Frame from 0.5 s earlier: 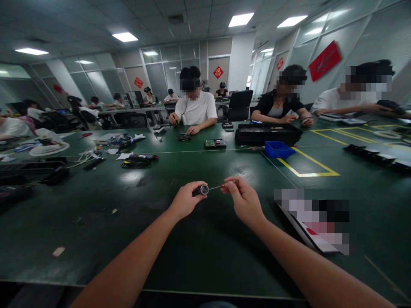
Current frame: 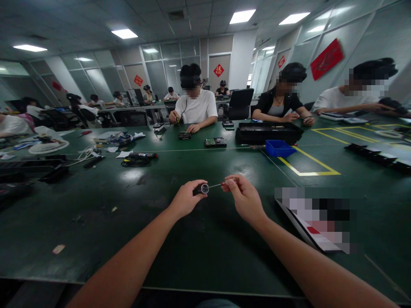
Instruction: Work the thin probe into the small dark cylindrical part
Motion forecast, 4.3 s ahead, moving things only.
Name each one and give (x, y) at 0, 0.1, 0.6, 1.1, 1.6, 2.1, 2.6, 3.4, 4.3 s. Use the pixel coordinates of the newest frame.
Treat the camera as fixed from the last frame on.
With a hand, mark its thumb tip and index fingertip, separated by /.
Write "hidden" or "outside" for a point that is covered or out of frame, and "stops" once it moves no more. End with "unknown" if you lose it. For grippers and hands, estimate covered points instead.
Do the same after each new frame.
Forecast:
left hand: (206, 195)/(208, 183) (206, 195)/(208, 183) (206, 196)/(209, 186) (206, 195)/(209, 185) (206, 196)/(209, 184) (208, 194)/(211, 184) (208, 196)/(212, 183) (204, 193)/(208, 184) (211, 194)/(210, 193)
right hand: (228, 180)/(225, 182) (224, 182)/(227, 188) (226, 183)/(221, 187) (227, 181)/(219, 182) (227, 181)/(224, 180) (238, 172)/(233, 178) (229, 179)/(225, 181) (228, 180)/(225, 184) (235, 176)/(230, 178)

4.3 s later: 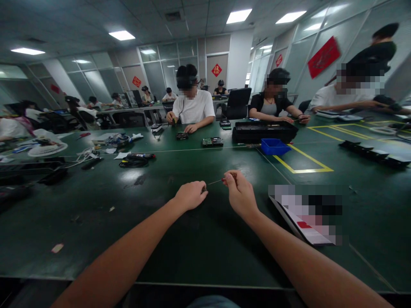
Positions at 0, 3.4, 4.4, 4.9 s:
thin metal probe with red handle: (219, 181) (213, 189) (216, 186) (216, 181)
dark cylindrical part with silver rim: hidden (32, 199) (200, 193) (199, 188)
left hand: (207, 193)/(206, 192) (37, 190)/(41, 185) (200, 199)/(204, 181) (202, 193)/(205, 183)
right hand: (228, 175)/(224, 177) (219, 180)/(217, 185) (221, 179)/(218, 181) (225, 175)/(223, 175)

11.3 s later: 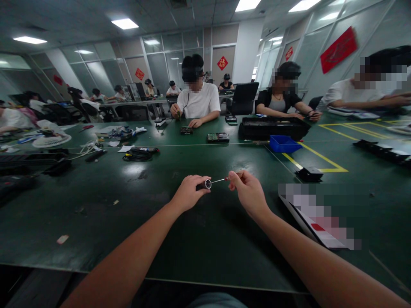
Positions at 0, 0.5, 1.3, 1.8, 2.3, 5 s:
right hand: (229, 171)/(229, 180) (231, 173)/(226, 181) (237, 170)/(234, 176) (234, 171)/(230, 175) (231, 174)/(228, 177) (228, 175)/(225, 180)

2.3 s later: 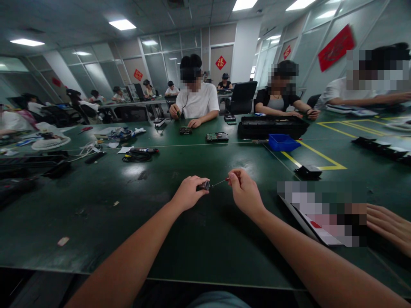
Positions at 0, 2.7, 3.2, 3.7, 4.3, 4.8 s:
thin metal probe with red handle: (223, 181) (220, 185) (219, 185) (218, 186) (220, 186) (222, 199)
dark cylindrical part with silver rim: hidden hidden hidden (100, 177) (195, 177) (204, 187)
right hand: (230, 173)/(228, 177) (227, 175)/(224, 180) (226, 176)/(223, 180) (227, 176)/(223, 181) (227, 176)/(224, 180) (222, 178)/(225, 188)

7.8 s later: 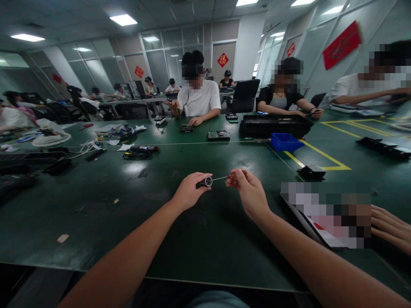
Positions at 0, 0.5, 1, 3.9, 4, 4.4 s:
left hand: (209, 187)/(214, 175) (208, 186)/(211, 173) (217, 190)/(214, 187) unknown

